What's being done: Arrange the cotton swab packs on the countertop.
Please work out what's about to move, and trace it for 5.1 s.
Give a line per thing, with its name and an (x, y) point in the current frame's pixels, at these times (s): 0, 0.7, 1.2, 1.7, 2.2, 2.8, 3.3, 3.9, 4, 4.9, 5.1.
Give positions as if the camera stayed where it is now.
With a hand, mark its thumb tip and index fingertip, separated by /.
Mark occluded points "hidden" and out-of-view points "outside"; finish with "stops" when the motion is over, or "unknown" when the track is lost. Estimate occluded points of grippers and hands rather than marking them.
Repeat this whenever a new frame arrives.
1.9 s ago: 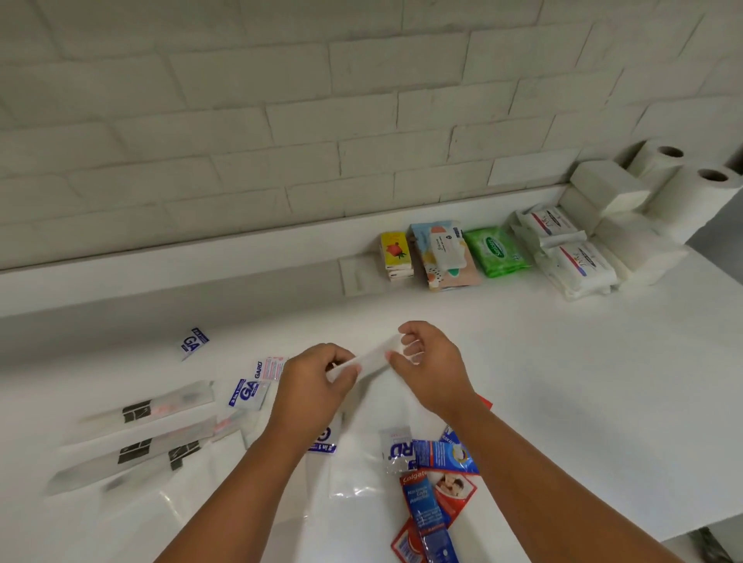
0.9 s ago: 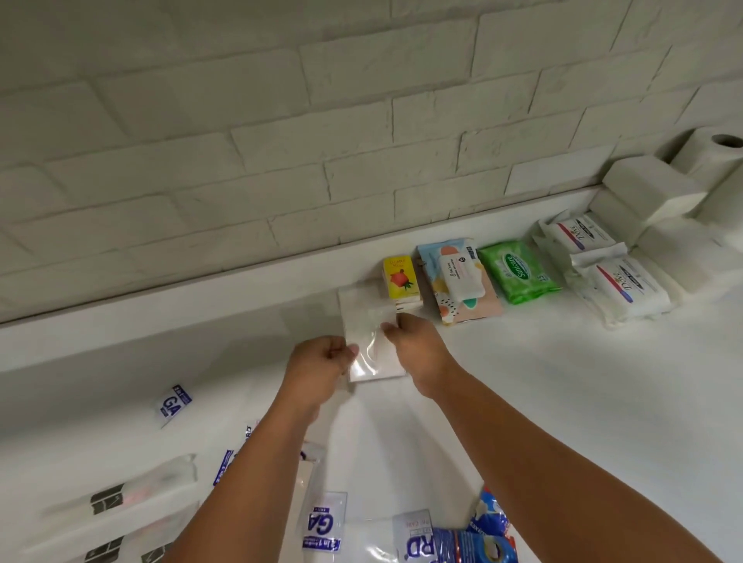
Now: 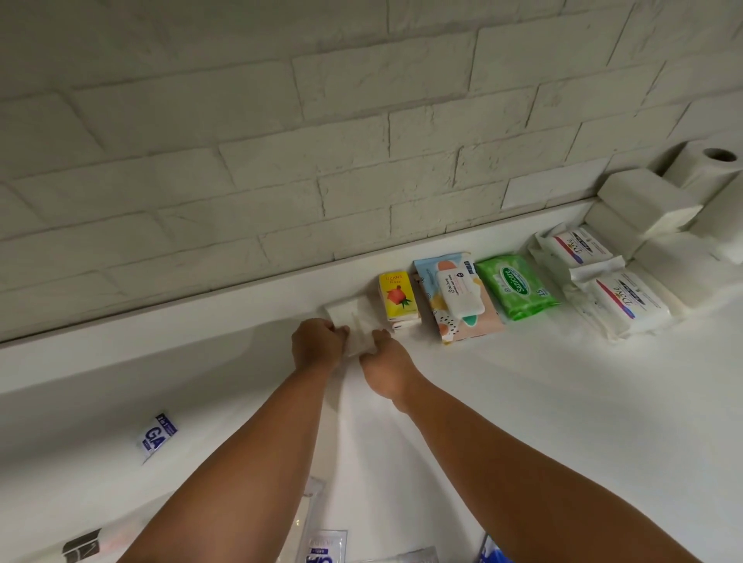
white cotton swab pack: hidden hidden hidden hidden hidden hidden outside outside (346, 551) (366, 360) (358, 340)
left hand: (346, 327)/(341, 343) (343, 334)/(337, 341) (381, 295)/(399, 310) (383, 289)/(419, 308) (389, 325)/(404, 323) outside/(371, 545) outside outside outside (346, 383)/(344, 385) (339, 363)/(342, 378)
right hand: (369, 356)/(365, 346) (366, 354)/(367, 341) (427, 306)/(413, 288) (435, 287)/(423, 285) (405, 337)/(407, 323) outside outside outside outside/(357, 558) (375, 372)/(391, 347) (367, 360)/(366, 350)

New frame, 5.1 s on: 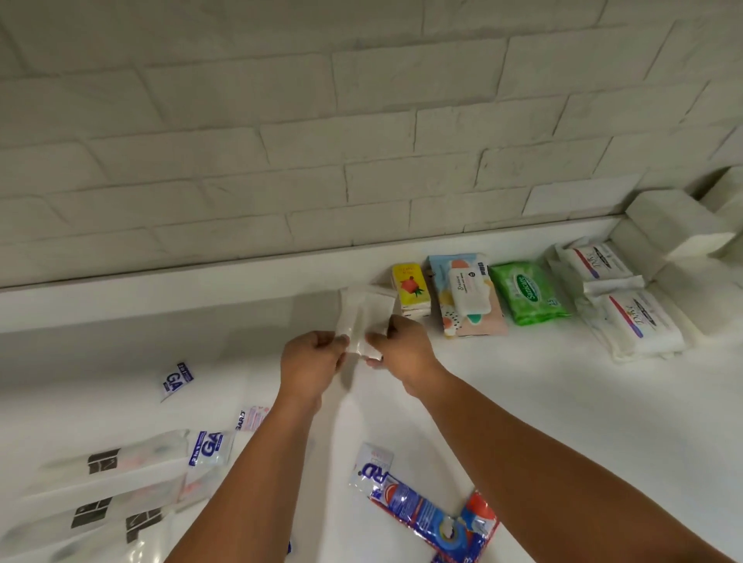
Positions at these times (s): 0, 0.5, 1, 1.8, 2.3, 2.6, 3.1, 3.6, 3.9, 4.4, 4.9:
white cotton swab pack: hidden hidden hidden hidden outside outside (223, 536) (348, 425) (371, 372) (363, 305) (362, 307)
left hand: (343, 338)/(344, 352) (349, 321)/(350, 335) (345, 316)/(344, 343) (225, 502)/(234, 496) outside/(178, 508) (162, 560)/(168, 540) outside (311, 473)/(308, 443) (348, 399)/(339, 419) (352, 322)/(353, 329) (354, 321)/(349, 336)
right hand: (370, 338)/(370, 330) (379, 336)/(378, 318) (370, 334)/(380, 313) (256, 546)/(259, 507) outside outside (227, 536)/(222, 539) (371, 442)/(358, 442) (393, 379)/(388, 388) (375, 332)/(380, 321) (371, 330)/(379, 323)

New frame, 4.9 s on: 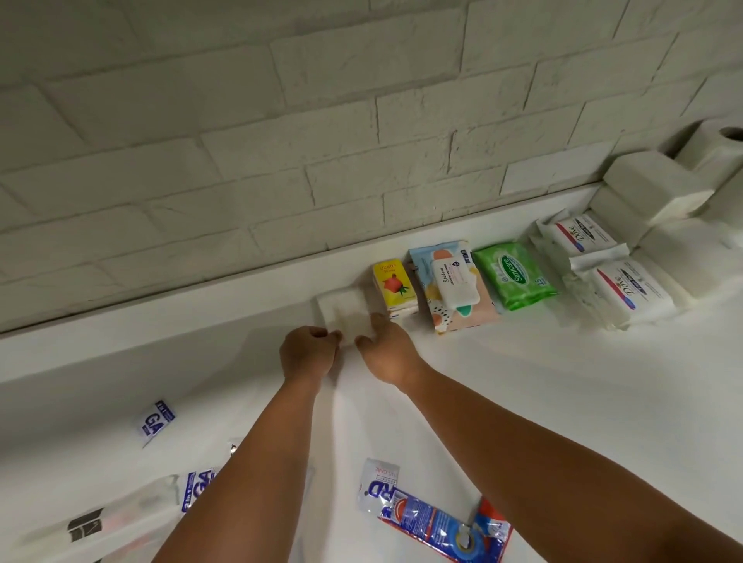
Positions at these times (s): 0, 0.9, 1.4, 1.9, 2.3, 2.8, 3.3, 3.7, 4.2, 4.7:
white cotton swab pack: hidden hidden outside outside outside outside (363, 451) (375, 391) (348, 312) (343, 315)
left hand: (339, 332)/(337, 349) (257, 468)/(265, 461) outside outside outside outside (351, 495)/(360, 489) (342, 406)/(342, 396) (326, 330)/(333, 340) (325, 327)/(327, 341)
right hand: (359, 339)/(367, 330) (293, 490)/(290, 460) outside outside outside (271, 546)/(264, 548) (361, 452)/(355, 443) (388, 364)/(373, 354) (375, 335)/(364, 323) (364, 340)/(359, 324)

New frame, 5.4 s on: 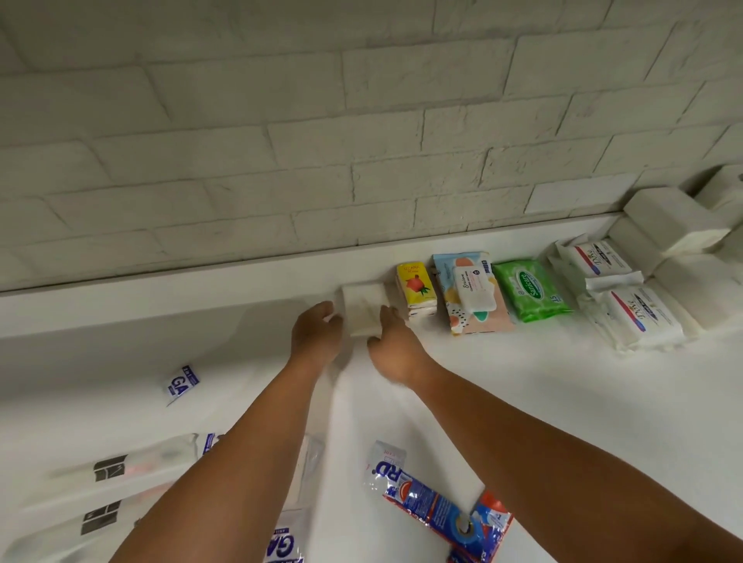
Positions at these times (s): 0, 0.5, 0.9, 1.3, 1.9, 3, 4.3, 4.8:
white cotton swab pack: outside outside outside outside outside (373, 398) (366, 306) (368, 306)
left hand: (336, 319)/(345, 318) (271, 427)/(284, 410) outside/(240, 523) outside outside (362, 418)/(359, 431) (360, 319)/(351, 337) (345, 317)/(339, 309)
right hand: (376, 341)/(381, 315) (298, 461)/(299, 428) outside/(250, 556) outside outside (403, 407)/(392, 384) (381, 311)/(382, 316) (372, 326)/(387, 317)

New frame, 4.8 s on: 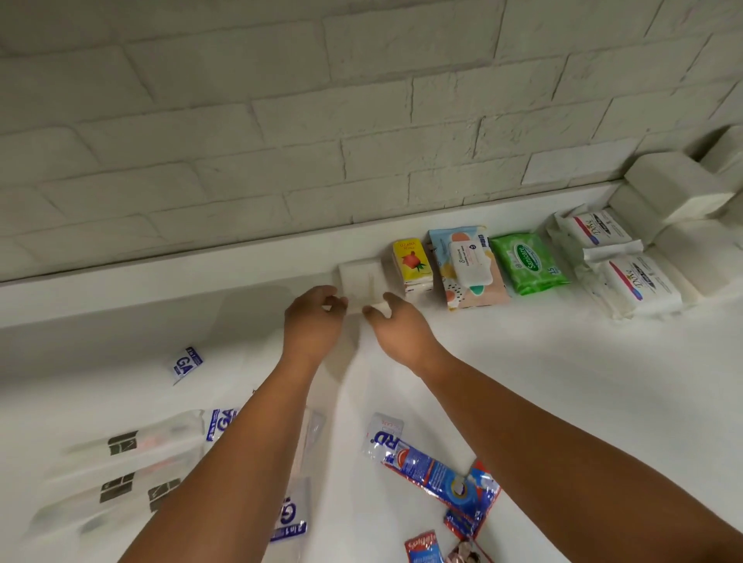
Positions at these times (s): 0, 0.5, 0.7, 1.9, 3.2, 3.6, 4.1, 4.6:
white cotton swab pack: (268, 552) (268, 552) (268, 552) (258, 497) (360, 284) stops
left hand: (340, 296)/(335, 289) (271, 448)/(280, 425) (253, 521)/(263, 490) (212, 500)/(224, 516) (342, 295)/(343, 304) (350, 294)/(348, 300) (341, 292)/(338, 293) (295, 369)/(301, 360)
right hand: (366, 305)/(382, 296) (286, 475)/(285, 445) (255, 559)/(260, 513) (266, 541)/(277, 527) (394, 306)/(386, 302) (389, 308)/(384, 309) (388, 315)/(388, 311) (326, 399)/(328, 380)

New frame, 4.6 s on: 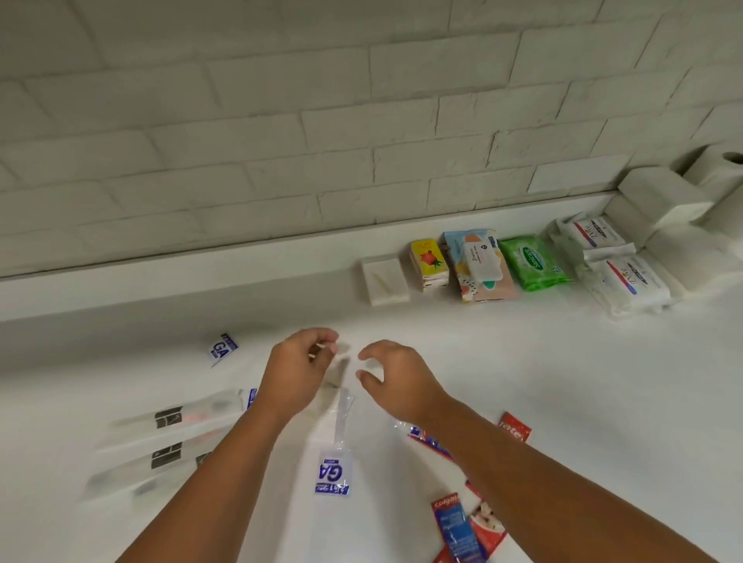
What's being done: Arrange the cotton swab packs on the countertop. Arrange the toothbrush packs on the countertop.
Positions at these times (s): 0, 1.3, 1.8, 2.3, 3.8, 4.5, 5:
white cotton swab pack: hidden (318, 402) (351, 352) (383, 291) (385, 279) stops
left hand: (331, 346)/(335, 338) (301, 403)/(305, 389) (334, 370)/(331, 378) (370, 311)/(370, 321) (353, 307)/(360, 305) (232, 438)/(243, 424) (162, 478)/(173, 451)
right hand: (359, 372)/(359, 358) (335, 399)/(321, 396) (386, 354)/(373, 327) (409, 307)/(403, 301) (395, 317)/(407, 300) (267, 450)/(271, 425) (208, 469)/(214, 441)

